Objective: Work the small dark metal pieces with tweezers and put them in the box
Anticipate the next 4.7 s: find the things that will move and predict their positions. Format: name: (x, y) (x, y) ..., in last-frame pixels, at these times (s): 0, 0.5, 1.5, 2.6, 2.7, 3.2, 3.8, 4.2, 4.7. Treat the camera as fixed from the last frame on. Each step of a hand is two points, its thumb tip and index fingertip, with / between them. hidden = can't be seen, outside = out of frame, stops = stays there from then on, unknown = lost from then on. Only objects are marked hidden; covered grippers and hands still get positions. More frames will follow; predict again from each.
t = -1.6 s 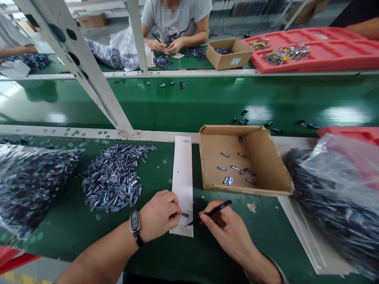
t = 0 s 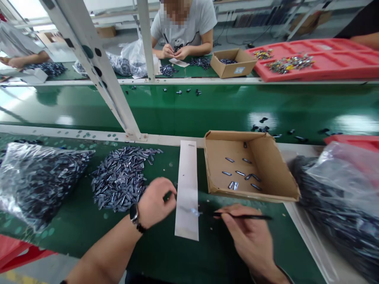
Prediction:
black tweezers: (240, 216) (276, 233) (213, 215) (218, 216) (218, 216) (234, 216) (255, 216) (211, 216) (211, 216)
left hand: (169, 193)/(175, 193) (156, 176)/(159, 179) (182, 217)/(182, 223) (183, 219)/(185, 223) (183, 220)/(184, 223) (168, 189)/(172, 190) (148, 178)/(159, 174) (186, 217)/(186, 222) (185, 215)/(183, 216)
right hand: (225, 212)/(235, 215) (241, 215)/(257, 223) (201, 214)/(207, 216) (207, 215)/(209, 217) (209, 216)/(211, 216) unknown

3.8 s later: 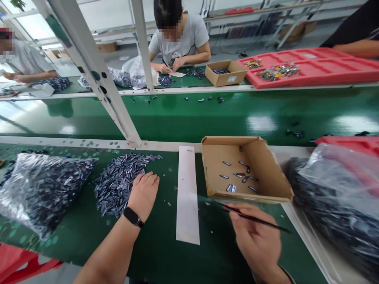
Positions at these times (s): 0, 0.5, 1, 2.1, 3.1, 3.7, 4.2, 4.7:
black tweezers: (252, 218) (211, 219) (211, 219) (211, 218) (217, 216) (233, 218) (252, 221) (209, 219)
left hand: (150, 183)/(160, 180) (187, 222)/(187, 227) (186, 219)/(184, 221) (181, 219)/(185, 224) (182, 222)/(187, 227) (152, 180)/(157, 176) (163, 185)/(165, 188) (182, 220)/(185, 219)
right hand: (229, 211)/(238, 214) (198, 218)/(203, 220) (198, 217)/(203, 219) (200, 215)/(207, 218) (207, 214)/(210, 216) unknown

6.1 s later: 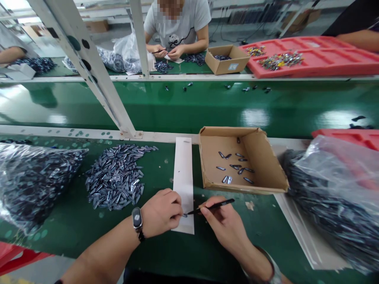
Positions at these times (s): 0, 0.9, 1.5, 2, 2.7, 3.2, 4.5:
black tweezers: (211, 207) (277, 215) (204, 211) (202, 210) (208, 205) (211, 204) hidden
left hand: (178, 212)/(179, 217) (136, 168)/(141, 169) (153, 176)/(161, 175) (181, 208)/(180, 211) (177, 207)/(178, 213) (177, 207)/(177, 213) (139, 169)/(143, 163)
right hand: (202, 204)/(204, 207) (257, 204)/(274, 208) (192, 212)/(195, 211) (192, 210)/(196, 210) (198, 203)/(204, 205) (199, 201)/(204, 204) unknown

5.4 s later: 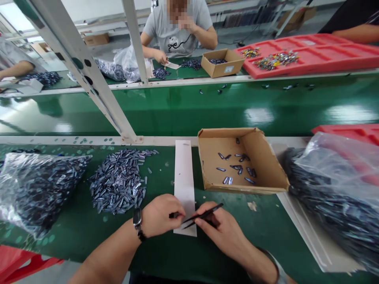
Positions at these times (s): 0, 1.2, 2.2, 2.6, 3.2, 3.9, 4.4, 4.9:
black tweezers: (204, 215) (210, 207) (208, 208) (210, 211) (269, 208) (200, 211) (199, 212) (202, 210)
left hand: (179, 214)/(183, 218) (176, 213)/(177, 218) (178, 215)/(181, 220) (179, 216)/(182, 220) (148, 173)/(152, 174) (180, 211)/(182, 214) (182, 213)/(178, 215) (181, 211)/(175, 216)
right hand: (193, 215)/(196, 214) (201, 205)/(205, 208) (200, 206)/(201, 208) (202, 208)/(203, 210) (204, 197)/(209, 196) (190, 214)/(194, 212) (191, 213)/(194, 213) (190, 210)/(198, 211)

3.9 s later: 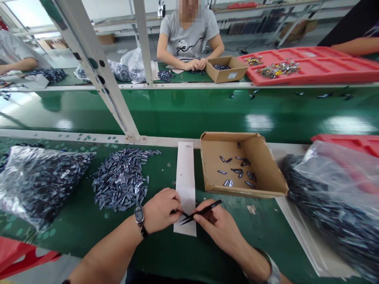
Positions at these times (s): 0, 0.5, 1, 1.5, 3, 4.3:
black tweezers: (201, 211) (200, 212) (203, 210) (212, 207) (212, 205) (213, 208)
right hand: (191, 214)/(196, 212) (192, 213)/(195, 213) (192, 210)/(199, 211) (201, 204)/(209, 206) (203, 202)/(208, 204) (203, 205)/(204, 208)

